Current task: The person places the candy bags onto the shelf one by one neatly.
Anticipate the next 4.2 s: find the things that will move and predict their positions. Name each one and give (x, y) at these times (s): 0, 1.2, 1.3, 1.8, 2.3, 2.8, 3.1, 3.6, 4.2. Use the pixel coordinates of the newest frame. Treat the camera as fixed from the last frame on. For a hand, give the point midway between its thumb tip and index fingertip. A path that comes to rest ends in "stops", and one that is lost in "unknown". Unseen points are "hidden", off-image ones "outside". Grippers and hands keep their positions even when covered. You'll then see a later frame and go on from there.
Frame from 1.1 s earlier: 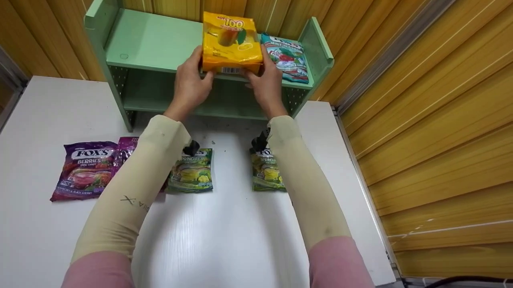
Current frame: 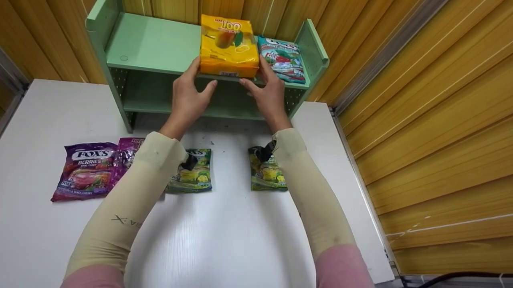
left hand: (215, 70) (224, 98) (226, 102) (237, 122) (241, 137) (247, 150) (249, 155) (250, 165) (253, 172)
right hand: (255, 68) (277, 98) (280, 101) (287, 121) (289, 134) (291, 143) (291, 148) (291, 156) (290, 163)

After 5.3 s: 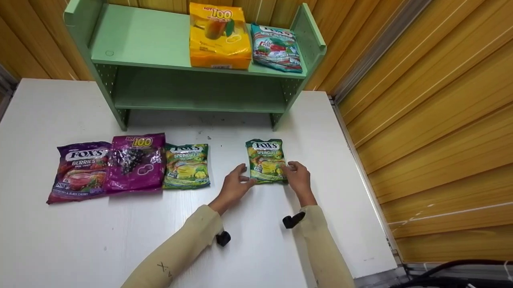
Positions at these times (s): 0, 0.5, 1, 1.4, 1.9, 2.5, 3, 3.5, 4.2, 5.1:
green Fox's Spring Tea candy bag: (266, 162) (266, 162) (265, 160) (265, 160) (262, 160) (253, 160) (246, 156) (237, 152) (226, 146) (207, 137)
left hand: (255, 174) (256, 176) (255, 174) (254, 172) (252, 171) (244, 171) (237, 169) (228, 167) (215, 163) (197, 160)
right hand: (288, 166) (285, 169) (284, 167) (281, 167) (278, 167) (270, 165) (264, 162) (256, 157) (246, 150) (231, 142)

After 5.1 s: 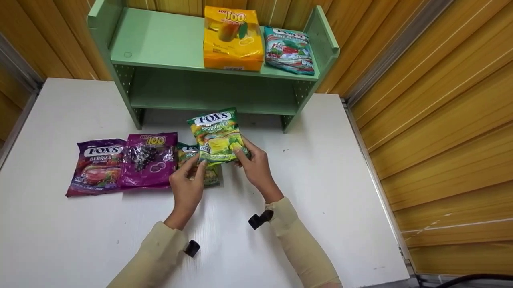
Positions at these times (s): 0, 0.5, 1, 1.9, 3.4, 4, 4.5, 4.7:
green Fox's Spring Tea candy bag: (218, 137) (208, 130) (195, 121) (177, 103) (172, 73) (171, 67) (169, 63) (168, 63)
left hand: (207, 159) (197, 156) (185, 152) (170, 134) (156, 93) (151, 81) stops
right hand: (241, 143) (233, 138) (223, 130) (209, 112) (204, 90) (197, 85) (195, 76) (194, 76)

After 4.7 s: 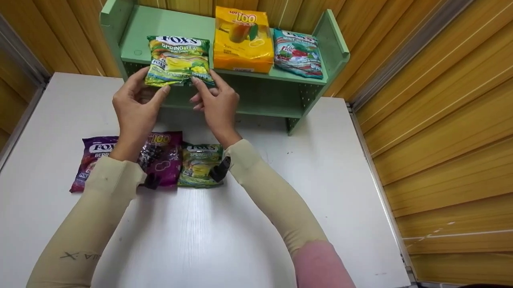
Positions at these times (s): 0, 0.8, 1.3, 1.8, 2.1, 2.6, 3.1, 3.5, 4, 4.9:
green Fox's Spring Tea candy bag: (179, 62) (176, 55) (174, 50) (173, 45) (172, 42) stops
left hand: (162, 78) (159, 71) (156, 65) (160, 64) (159, 63) (156, 64) (152, 65) (159, 85) (156, 108) (151, 144)
right hand: (204, 75) (202, 68) (197, 65) (194, 65) (194, 64) (193, 64) (183, 68) (177, 92) (180, 128) (178, 158)

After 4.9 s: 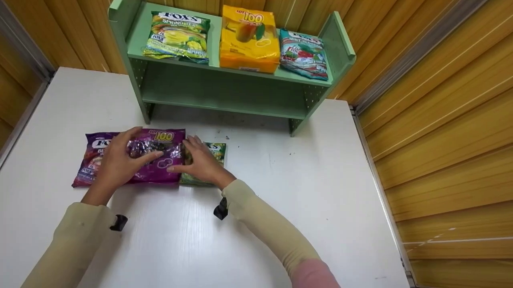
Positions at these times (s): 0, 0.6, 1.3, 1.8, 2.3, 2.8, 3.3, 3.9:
purple Lot 100 blackcurrant candy bag: (158, 156) (158, 156) (157, 156) (156, 155) (155, 154) (155, 153) (155, 151) (161, 145)
left hand: (155, 141) (149, 164) (143, 171) (143, 168) (143, 167) (142, 167) (141, 165) (146, 160)
right hand: (181, 156) (181, 171) (180, 169) (180, 168) (179, 164) (177, 162) (176, 161) (183, 155)

